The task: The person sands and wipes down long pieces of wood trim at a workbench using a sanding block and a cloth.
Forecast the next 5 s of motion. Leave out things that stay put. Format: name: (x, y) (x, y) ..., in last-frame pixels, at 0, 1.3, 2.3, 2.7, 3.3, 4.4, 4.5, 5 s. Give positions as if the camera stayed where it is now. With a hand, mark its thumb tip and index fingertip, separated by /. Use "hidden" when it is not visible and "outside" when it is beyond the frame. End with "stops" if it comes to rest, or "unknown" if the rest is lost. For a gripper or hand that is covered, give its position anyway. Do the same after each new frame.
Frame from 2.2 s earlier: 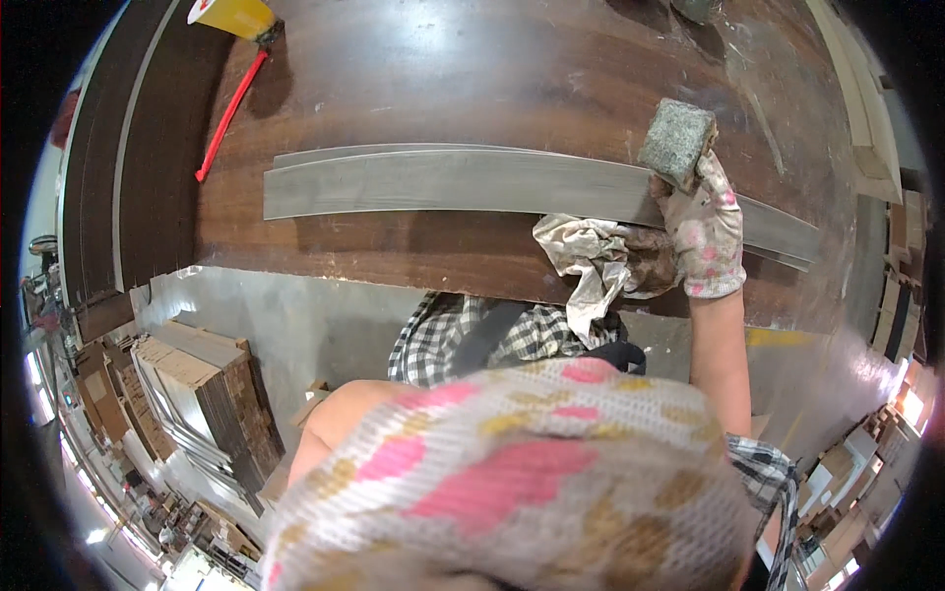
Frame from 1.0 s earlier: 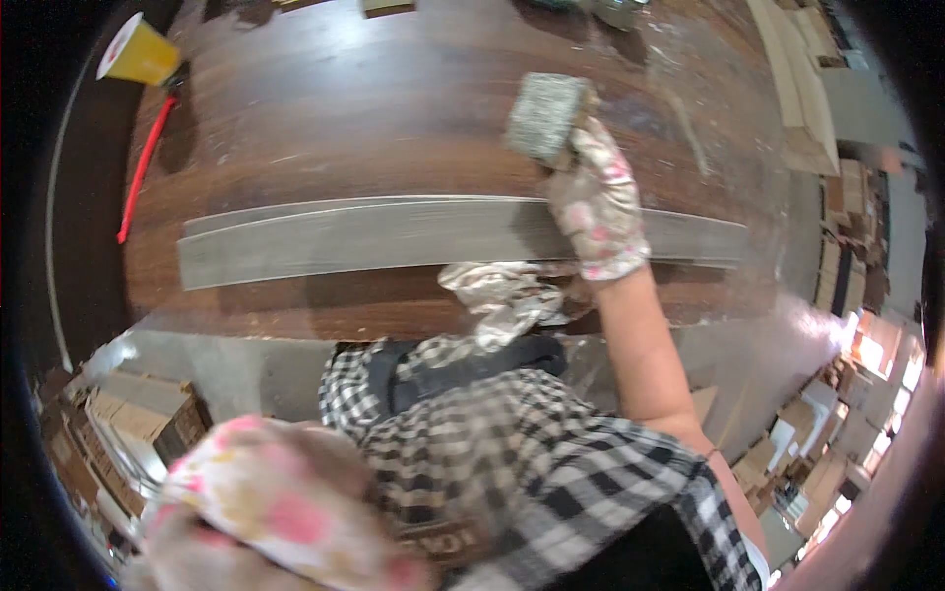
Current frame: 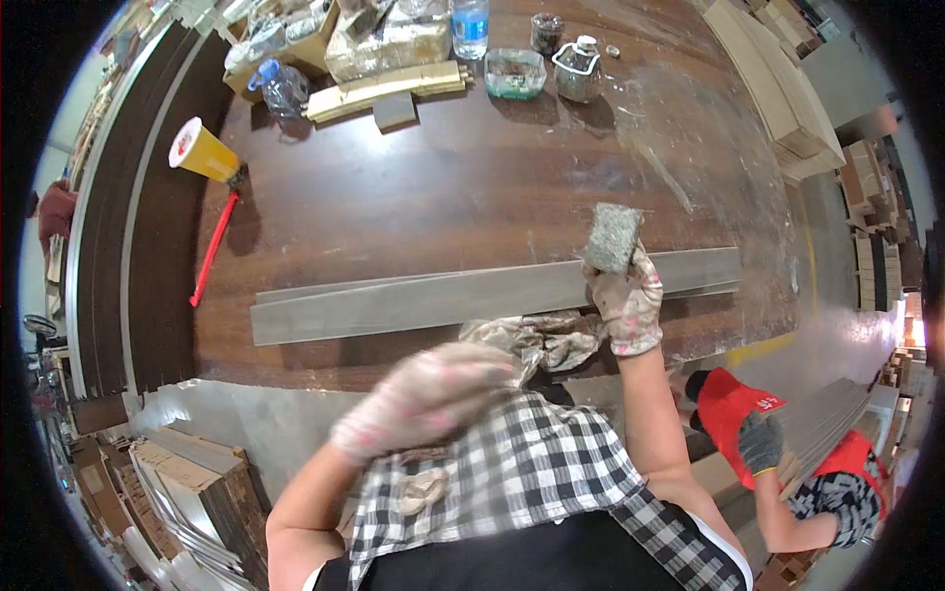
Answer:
grey sanding block: (613, 238) (526, 214) (301, 272) (277, 284) (347, 272) (635, 255) (597, 249) (746, 261)
stained white cloth: (543, 341) (415, 315) (377, 365) (369, 369) (363, 368) (518, 361) (545, 353) (591, 340)
left hand: (487, 402)/(512, 373) (405, 342)/(403, 282) (359, 380)/(354, 368) (346, 392)/(347, 367) (332, 391)/(337, 361) (467, 376)/(479, 350) (501, 372)/(513, 342) (556, 346)/(570, 315)
right hand: (640, 252)/(623, 225) (535, 220)/(536, 182) (294, 284)/(300, 256) (282, 290)/(285, 262) (346, 287)/(355, 256) (608, 263)/(625, 243) (596, 264)/(610, 242) (739, 264)/(751, 256)

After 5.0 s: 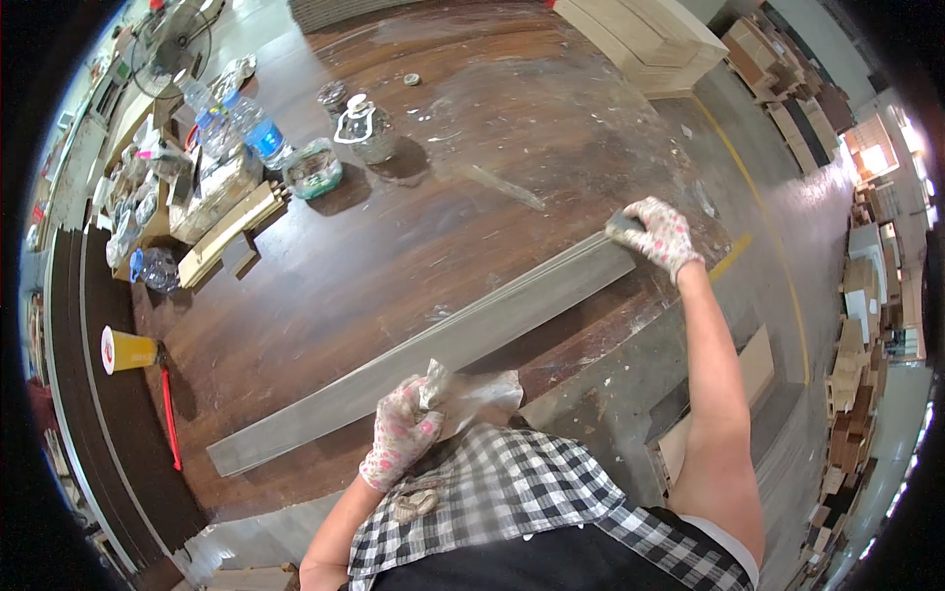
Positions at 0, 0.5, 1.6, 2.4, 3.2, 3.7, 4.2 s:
grey sanding block: (623, 228) (536, 255) (547, 244) (615, 215) (620, 224) (611, 231) (631, 272)
stained white cloth: (470, 393) (472, 373) (253, 420) (391, 342) (463, 284) (381, 363) (381, 361)
left hand: (435, 413)/(434, 383) (463, 381)/(468, 338) (273, 424)/(260, 415) (411, 350)/(406, 338) (479, 309)/(477, 293) (395, 402)/(384, 357) (408, 399)/(386, 350)
right hand: (614, 236)/(629, 218) (545, 265)/(563, 237) (553, 252)/(576, 227) (626, 222)/(650, 216) (624, 232)/(652, 227) (610, 235)/(621, 220) (627, 279)/(641, 259)

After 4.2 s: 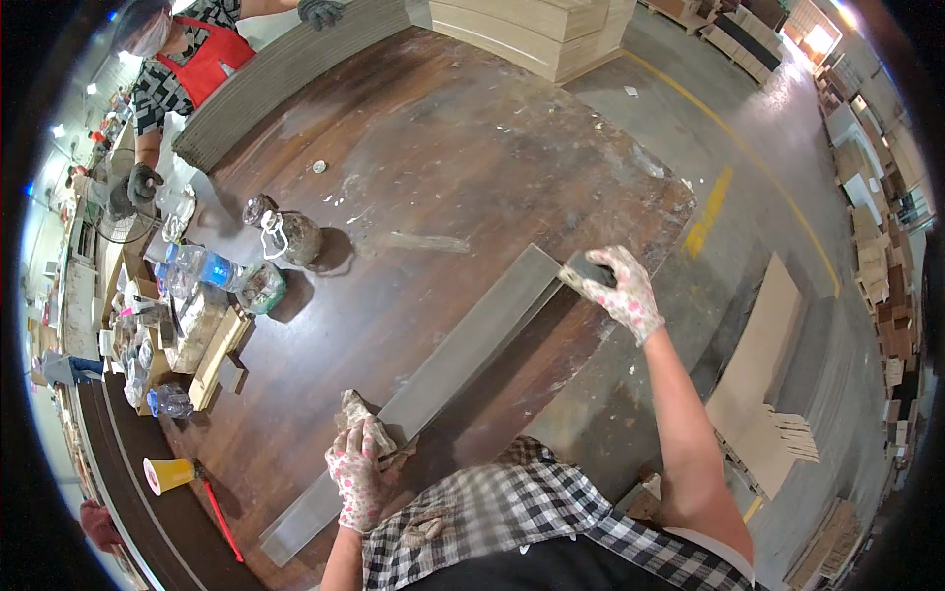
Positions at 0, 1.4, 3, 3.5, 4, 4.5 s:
grey sanding block: (586, 272) (297, 549) (414, 353) (404, 351) (410, 348) (400, 354)
stained white cloth: (371, 428) (363, 573) (375, 454) (251, 565) (255, 546) (364, 425)
left hand: (405, 456)/(371, 419) (368, 583)/(359, 573) (368, 462)/(347, 438) (255, 560)/(245, 556) (253, 539)/(251, 535) (404, 443)/(347, 415)
right hand: (583, 281)/(593, 254) (313, 556)/(288, 543) (421, 365)/(429, 315) (408, 362)/(411, 318) (413, 354)/(420, 312) (405, 361)/(413, 318)

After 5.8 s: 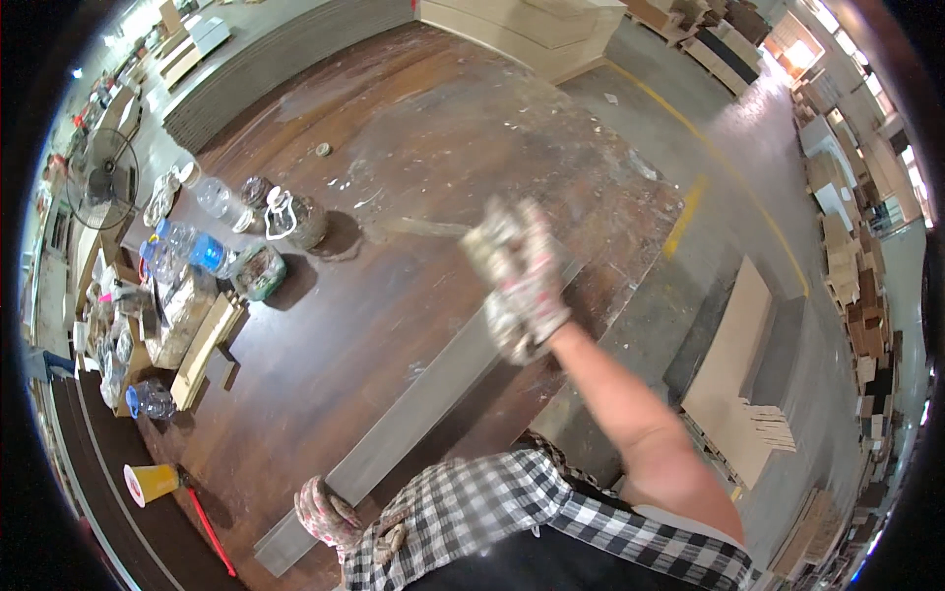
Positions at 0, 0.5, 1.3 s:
grey sanding block: (490, 245) (582, 187) (628, 187)
stained white cloth: (509, 322) (584, 248) (605, 254)
left hand: (331, 490)/(319, 479) (377, 488)/(333, 456) (365, 493)/(341, 450)
right hand: (500, 243)/(533, 199) (596, 186)/(611, 164) (646, 190)/(661, 169)

